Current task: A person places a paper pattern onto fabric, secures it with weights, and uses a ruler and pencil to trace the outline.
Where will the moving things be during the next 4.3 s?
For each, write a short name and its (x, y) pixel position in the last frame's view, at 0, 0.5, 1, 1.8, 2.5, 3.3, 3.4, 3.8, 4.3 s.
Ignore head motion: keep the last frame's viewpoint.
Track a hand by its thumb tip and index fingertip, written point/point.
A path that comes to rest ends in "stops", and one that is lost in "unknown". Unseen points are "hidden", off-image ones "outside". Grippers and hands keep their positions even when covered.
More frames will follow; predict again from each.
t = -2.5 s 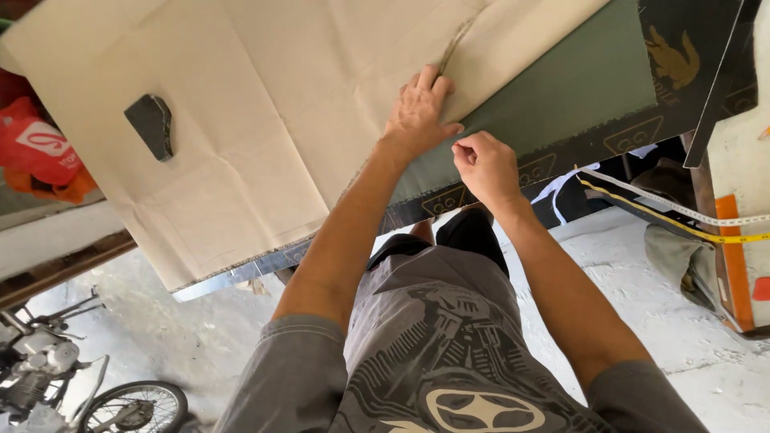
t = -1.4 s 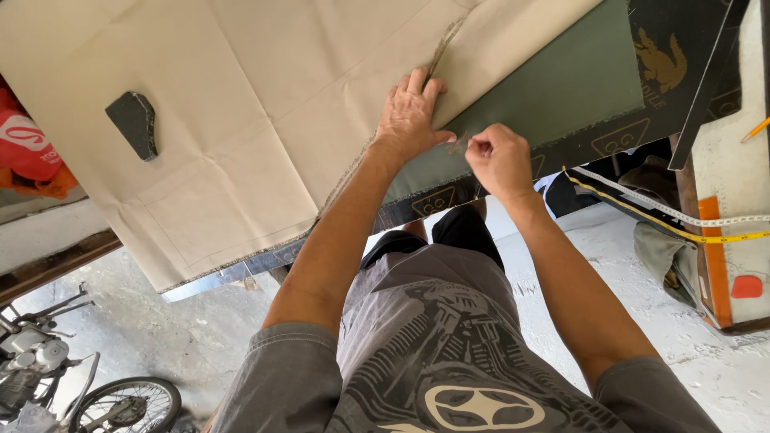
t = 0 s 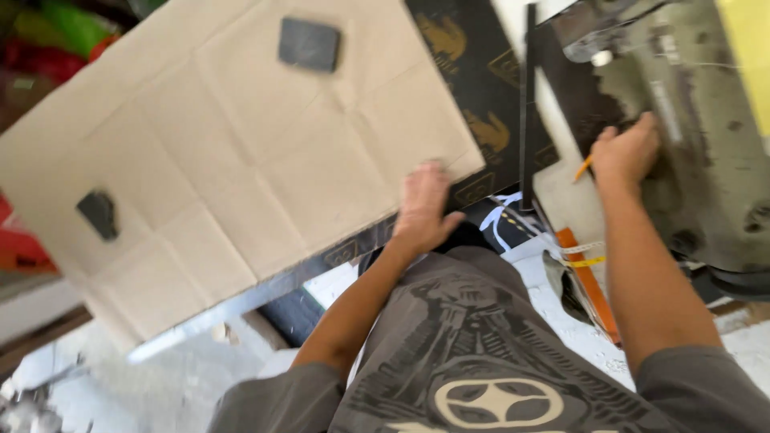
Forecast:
metal tailor's scissors: hidden (613, 133) (501, 193) (512, 217) (470, 355) (479, 347) (481, 348) (483, 348) (475, 347)
orange pencil: (585, 166) (633, 158) (497, 219) stops
left hand: (460, 215)/(447, 177) (361, 181)/(340, 157) (454, 169)/(443, 137) (438, 190)/(438, 160) (355, 304)/(363, 282) (338, 230)/(331, 208) (338, 227)/(331, 204) stops
right hand: (612, 129)/(648, 115) (603, 144)/(600, 153) (497, 227)/(507, 237) (498, 243)/(509, 239) (447, 362)/(452, 361) (456, 361)/(459, 358) (453, 361)/(459, 359) (458, 364)/(461, 364) (451, 358)/(459, 359)

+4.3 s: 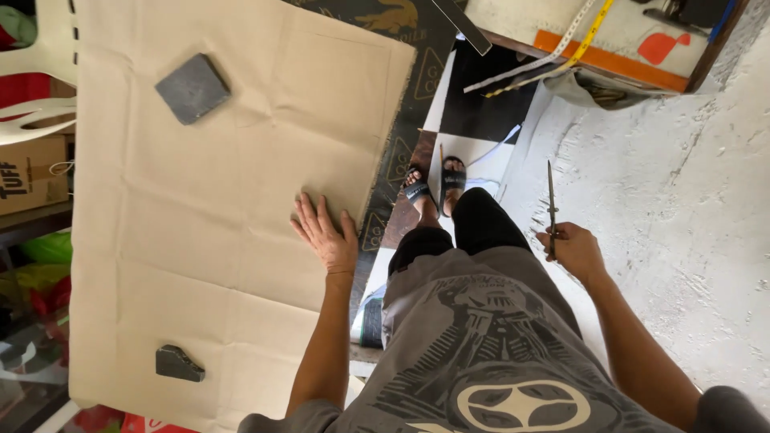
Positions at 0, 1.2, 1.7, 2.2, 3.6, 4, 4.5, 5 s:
metal tailor's scissors: (551, 210) hidden hidden (284, 186) (488, 53) (446, 43) stops
orange pencil: (440, 159) (440, 153) (448, 143) (661, 8) hidden hidden hidden hidden
right hand: (538, 237)/(547, 233) (440, 162)/(446, 163) (446, 155)/(447, 152) (664, 27)/(666, 29) (515, 78)/(518, 68) (463, 74)/(463, 62) (462, 78)/(467, 69) (466, 78)/(477, 69)

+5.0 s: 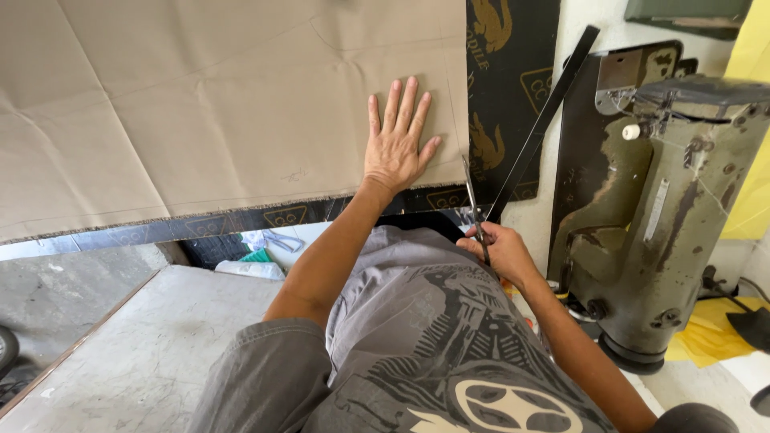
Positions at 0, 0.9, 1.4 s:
metal tailor's scissors: (475, 210) (470, 196) (467, 181)
left hand: (441, 138)/(429, 92) (442, 142)/(428, 95) (426, 121)/(426, 90)
right hand: (458, 241)/(468, 243) (451, 231)/(464, 227) (448, 216)/(463, 223)

